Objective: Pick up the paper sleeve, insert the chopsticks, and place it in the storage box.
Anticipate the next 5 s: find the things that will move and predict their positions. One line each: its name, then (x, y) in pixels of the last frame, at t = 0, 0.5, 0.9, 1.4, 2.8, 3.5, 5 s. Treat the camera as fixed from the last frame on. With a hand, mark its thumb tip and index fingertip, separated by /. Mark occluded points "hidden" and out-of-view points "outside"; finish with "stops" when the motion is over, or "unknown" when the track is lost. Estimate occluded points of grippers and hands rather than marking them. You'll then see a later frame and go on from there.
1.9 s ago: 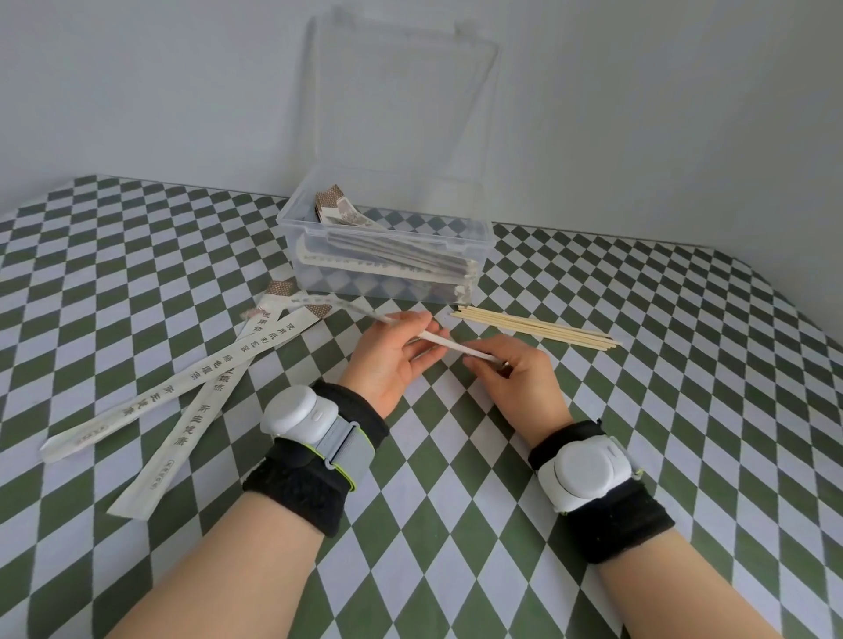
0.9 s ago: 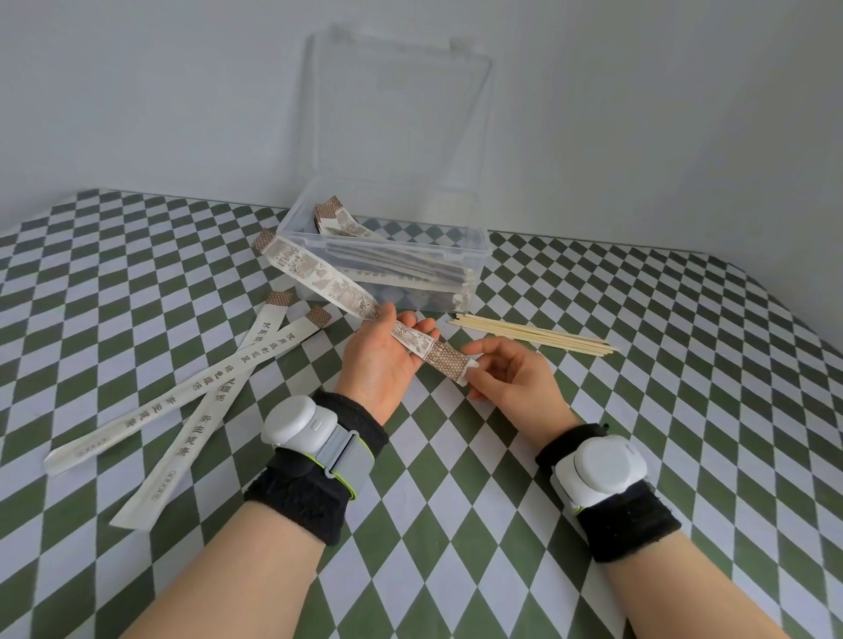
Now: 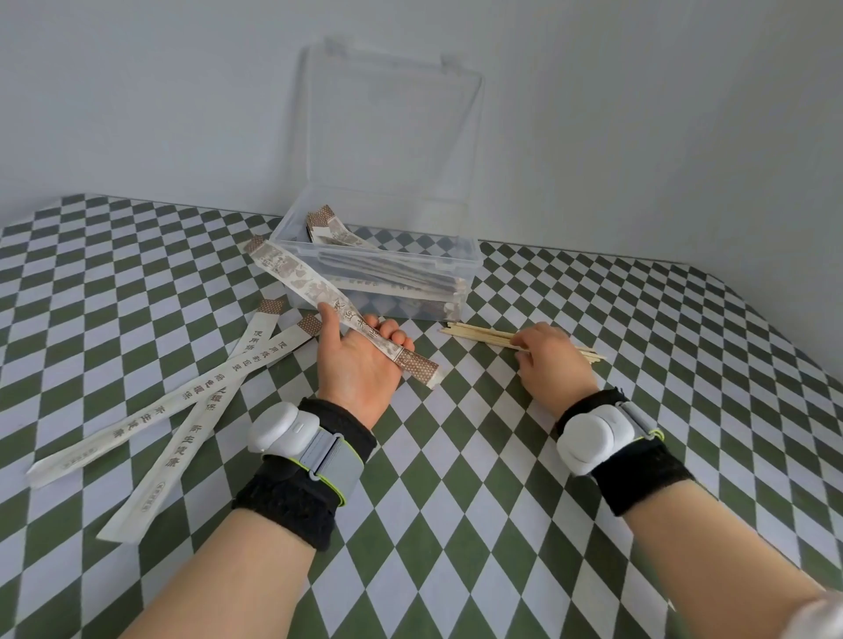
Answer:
printed paper chopstick sleeve: (340, 308) (336, 311) (333, 312) (327, 311) (299, 317) (293, 310) (354, 306)
pair of wooden chopsticks: (519, 345) (519, 349) (519, 347) (503, 370) (498, 385) (497, 393) (439, 353)
left hand: (323, 299)/(368, 327) (332, 311)/(368, 325) (330, 309)/(366, 325) (322, 308)/(358, 325) (291, 315)/(334, 323) (292, 307)/(337, 322) (417, 328)/(415, 321)
right hand: (521, 345)/(511, 339) (517, 341)/(513, 337) (514, 341)/(510, 336) (495, 367)/(499, 367) (486, 385)/(469, 364) (485, 383)/(464, 372) (486, 373)/(472, 367)

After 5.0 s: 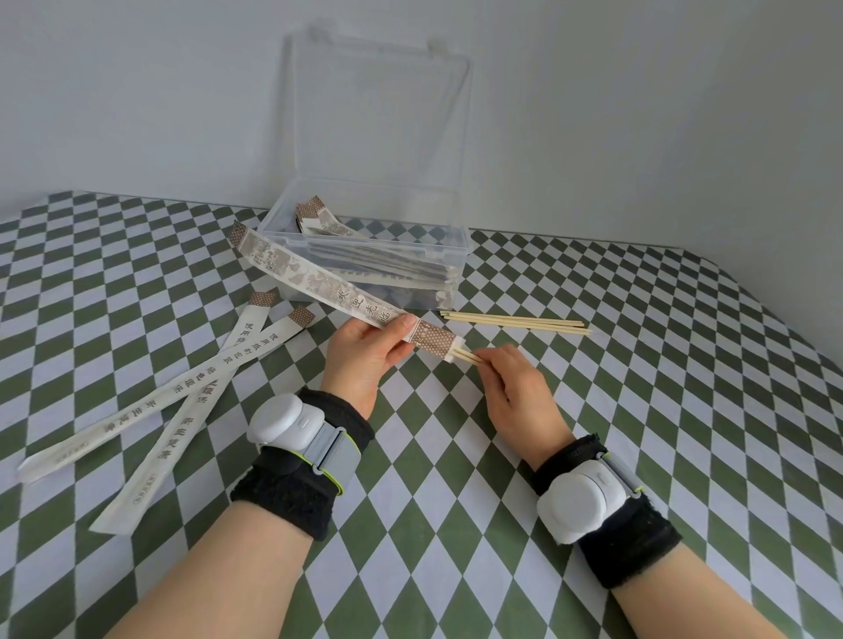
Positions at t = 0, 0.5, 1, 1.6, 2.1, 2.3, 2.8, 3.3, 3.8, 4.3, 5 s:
printed paper chopstick sleeve: (342, 295) (351, 299) (344, 299) (360, 299) (373, 301) (361, 290) (353, 288) (342, 214) (359, 245) hidden hidden
pair of wooden chopsticks: (429, 340) (421, 337) (414, 330) (391, 317) hidden hidden hidden hidden hidden hidden hidden
left hand: (408, 316)/(405, 310) (415, 320)/(414, 313) (405, 315)/(403, 311) (413, 313)/(414, 305) (424, 322)/(426, 313) (427, 325)/(426, 315) (424, 321)/(422, 312) (368, 283)/(387, 288) (321, 288)/(369, 296) (318, 289)/(369, 298) (254, 356)/(235, 333)
right hand: (478, 359)/(464, 354) (488, 355)/(473, 363) (491, 353)/(476, 358) (475, 357)/(460, 356) (473, 362)/(466, 354) (470, 365)/(466, 359) (471, 370)/(460, 372) (462, 267)/(461, 270) (431, 222)/(440, 253) (461, 208)/(446, 235) (445, 351)/(434, 358)

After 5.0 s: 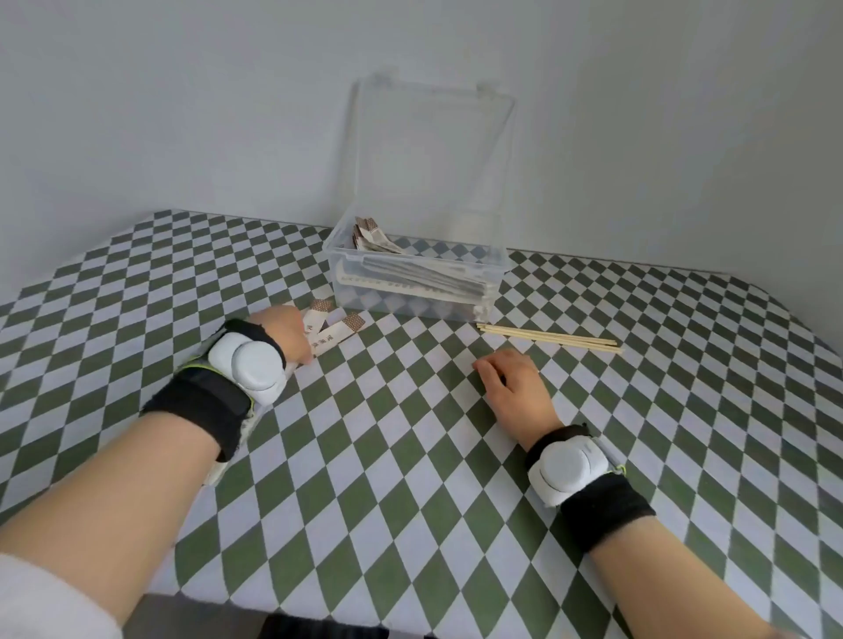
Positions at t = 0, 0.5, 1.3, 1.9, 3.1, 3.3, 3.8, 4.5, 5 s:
printed paper chopstick sleeve: (250, 373) (340, 336) (398, 349) (396, 309) (367, 318) (371, 321) (367, 318) (357, 318) (351, 321)
pair of wooden chopsticks: (549, 341) (549, 341) (549, 341) (549, 341) (548, 342) (549, 344) (540, 367) (530, 371) (525, 391)
left hand: (313, 353)/(298, 333) (371, 277)/(372, 280) (369, 318)/(376, 302) (419, 320)/(425, 307) (404, 325)/(409, 318) (402, 327)/(409, 320) (401, 325)/(407, 317) (391, 323)/(401, 314) (386, 323)/(396, 316)
right hand: (479, 358)/(468, 365) (476, 359)/(465, 362) (461, 368)/(452, 398) (462, 374)/(454, 369) (537, 330)/(533, 328) (549, 332)/(542, 334) (528, 358)/(527, 355) (516, 364)/(511, 364) (505, 375)/(497, 376)

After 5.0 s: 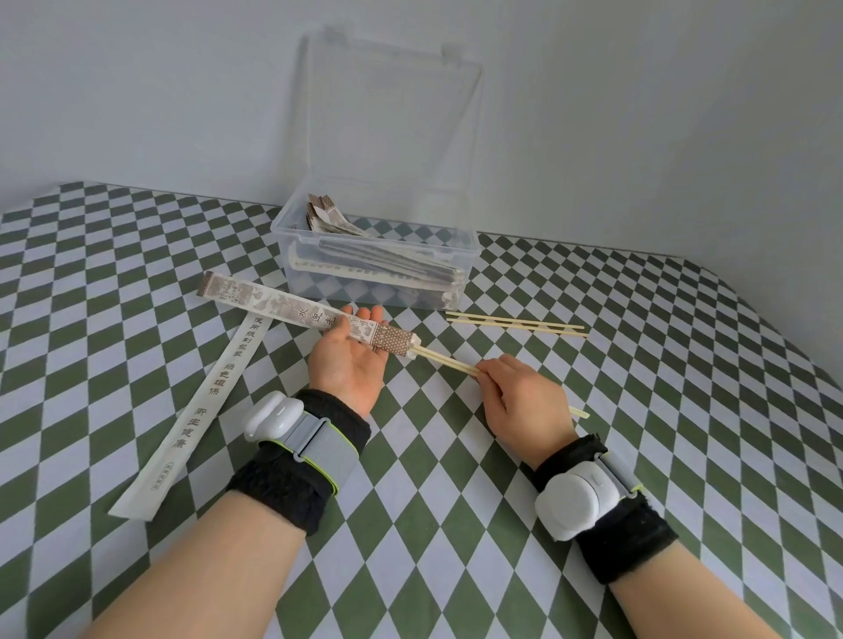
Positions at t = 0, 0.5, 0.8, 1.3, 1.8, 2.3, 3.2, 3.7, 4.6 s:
printed paper chopstick sleeve: (308, 314) (319, 308) (335, 292) (328, 294) (330, 292) (354, 300) (367, 297) (382, 288) (361, 259)
pair of wooden chopsticks: (498, 381) (495, 383) (490, 371) (459, 346) (440, 336) (426, 332) (404, 318) hidden hidden
left hand: (349, 314)/(360, 306) (355, 310)/(366, 302) (397, 316)/(396, 297) (387, 310)/(386, 299) (383, 305)/(385, 297) (394, 310)/(400, 302) (407, 313)/(412, 305) (420, 311)/(428, 300) (403, 303)/(407, 291)
right hand: (480, 367)/(471, 368) (474, 373)/(464, 376) (479, 366)/(465, 355) (497, 351)/(490, 364) (498, 352)/(486, 360) (487, 354)/(476, 369) (483, 356)/(467, 372) (478, 357)/(467, 366) (458, 313)/(453, 312)

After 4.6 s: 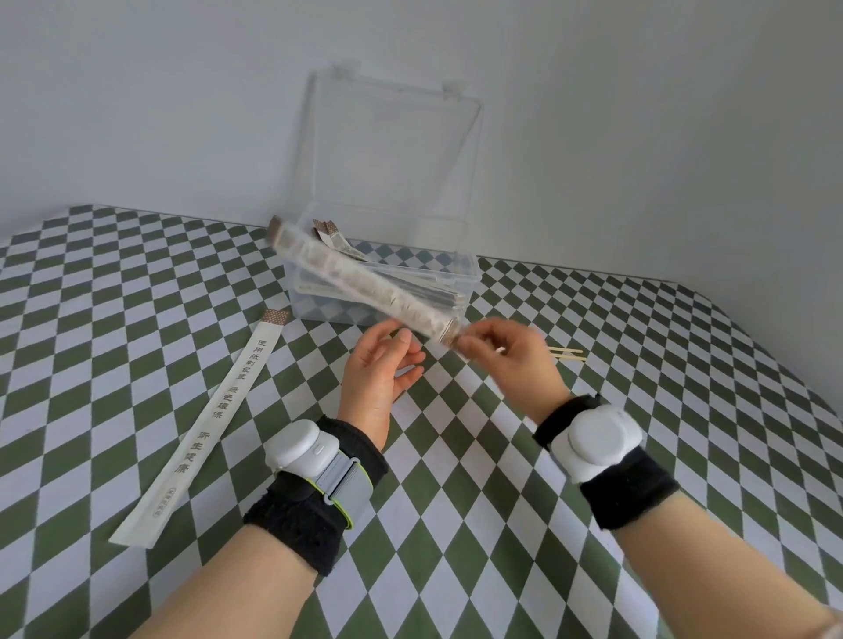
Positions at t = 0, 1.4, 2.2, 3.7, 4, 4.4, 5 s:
printed paper chopstick sleeve: (212, 423) (212, 423) (260, 415) (369, 322) (372, 325) (376, 317) (341, 322)
left hand: (406, 328)/(409, 316) (354, 323)/(358, 318) (293, 366)/(285, 362) (420, 355)/(424, 341) (432, 366)/(431, 345) (425, 354)/(438, 343) (391, 336)/(399, 333)
right hand: (459, 338)/(454, 337) (482, 355)/(469, 354) (484, 386)/(472, 375) (454, 399)/(451, 402) (457, 394)/(454, 392) (455, 392)/(448, 402) (515, 348)/(515, 349)

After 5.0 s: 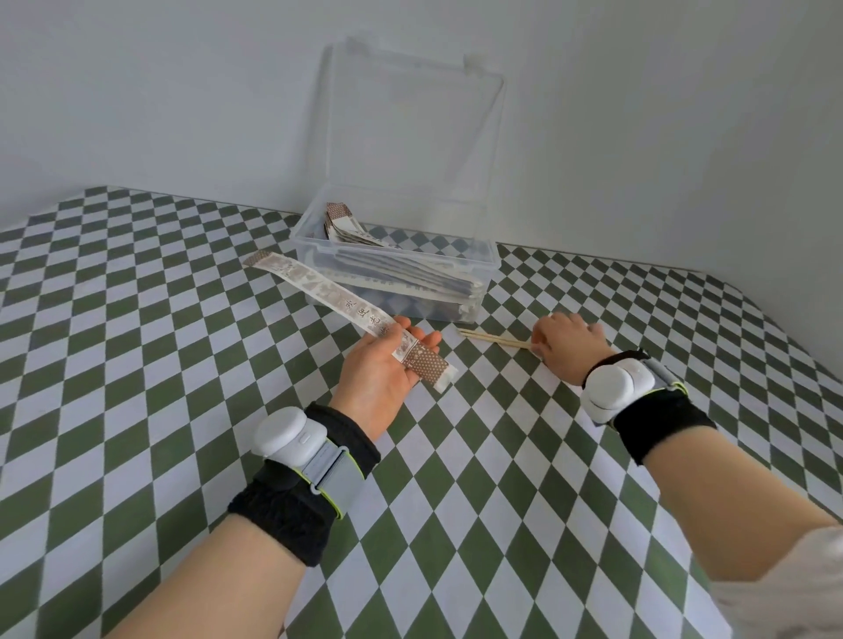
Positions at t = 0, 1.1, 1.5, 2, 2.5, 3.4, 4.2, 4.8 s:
printed paper chopstick sleeve: (354, 310) (326, 325) (336, 325) (351, 319) (350, 313) (366, 313) (367, 316) (385, 319)
pair of wooden chopsticks: (533, 347) (513, 395) (516, 393) (516, 394) (492, 380) (442, 356) (426, 346) (414, 337)
left hand: (405, 325)/(414, 322) (389, 338)/(381, 319) (389, 335)/(382, 317) (398, 330)/(395, 311) (420, 340)/(418, 328) (431, 340)/(430, 327) (411, 326)/(415, 317) (426, 334)/(429, 326)
right hand: (534, 339)/(533, 340) (503, 386)/(483, 377) (507, 386)/(488, 377) (507, 386)/(488, 375) (504, 382)/(490, 362) (507, 376)/(491, 377) (496, 384)/(486, 374) (501, 383)/(488, 385)

